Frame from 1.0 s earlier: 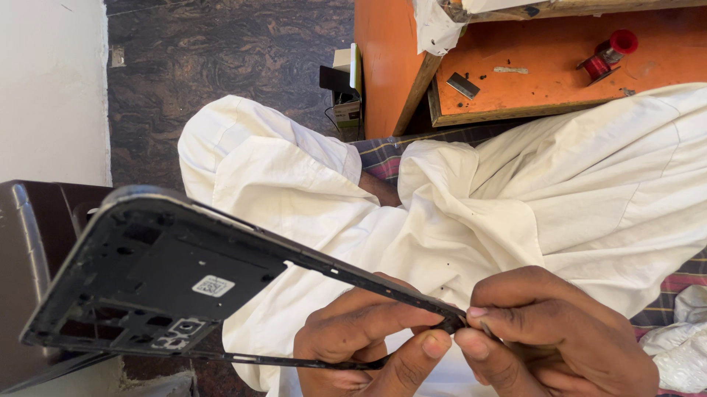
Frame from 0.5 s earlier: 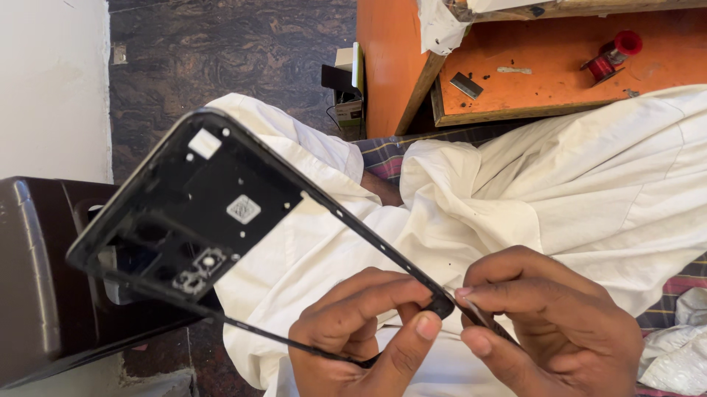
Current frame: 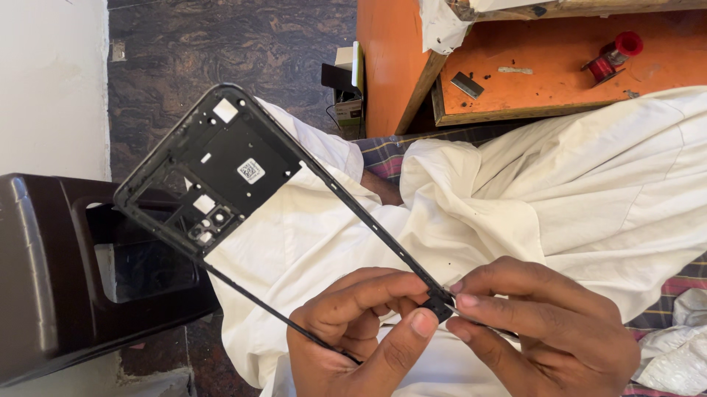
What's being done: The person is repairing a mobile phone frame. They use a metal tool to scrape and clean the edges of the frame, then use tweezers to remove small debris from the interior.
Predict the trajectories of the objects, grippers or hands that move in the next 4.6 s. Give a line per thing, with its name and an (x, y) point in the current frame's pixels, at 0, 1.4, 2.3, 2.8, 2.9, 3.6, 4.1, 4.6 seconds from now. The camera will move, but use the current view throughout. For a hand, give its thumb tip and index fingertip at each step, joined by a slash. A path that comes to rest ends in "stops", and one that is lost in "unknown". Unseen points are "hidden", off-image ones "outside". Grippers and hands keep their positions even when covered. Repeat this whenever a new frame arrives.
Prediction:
black plastic phone frame: (276, 229) (312, 216) (339, 210) (349, 210) (351, 210) (357, 211) (373, 216) (380, 219)
metal tweezers: (484, 322) (479, 297) (493, 295) (498, 291) (499, 293) (482, 293) (477, 295) (475, 299)
left hand: (427, 319)/(420, 284) (439, 327)/(438, 294) (436, 324)/(437, 295) (437, 318)/(440, 290) (437, 318)/(439, 291) (437, 323)/(439, 294) (438, 324)/(445, 300) (440, 328)/(447, 303)
right hand: (450, 325)/(469, 295) (469, 290)/(485, 275) (476, 304)/(478, 274) (475, 304)/(479, 274) (472, 302)/(481, 278) (482, 300)/(482, 283) stops

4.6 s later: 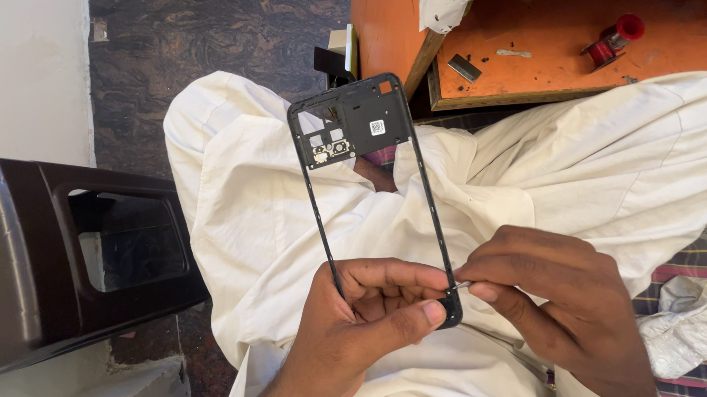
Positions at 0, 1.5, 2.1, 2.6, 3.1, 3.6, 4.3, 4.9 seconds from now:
black plastic phone frame: (373, 205) (373, 205) (377, 207) (379, 210) (376, 208) (373, 204) (310, 247) (310, 247)
metal tweezers: (468, 285) (467, 285) (486, 285) (489, 286) (465, 286) (499, 291) (412, 255) (370, 238)
left hand: (433, 314)/(440, 289) (430, 315)/(438, 292) (428, 324)/(439, 294) (428, 323)/(440, 296) (429, 324)/(438, 296) (431, 322)/(442, 296) (261, 256)/(227, 240) (380, 251)/(390, 224)
right hand: (476, 290)/(473, 272) (474, 294)/(467, 273) (462, 295)/(466, 268) (466, 294)/(473, 269) (463, 290)/(467, 266) (474, 300)/(470, 271) (426, 259)/(425, 255) (455, 88)/(452, 74)

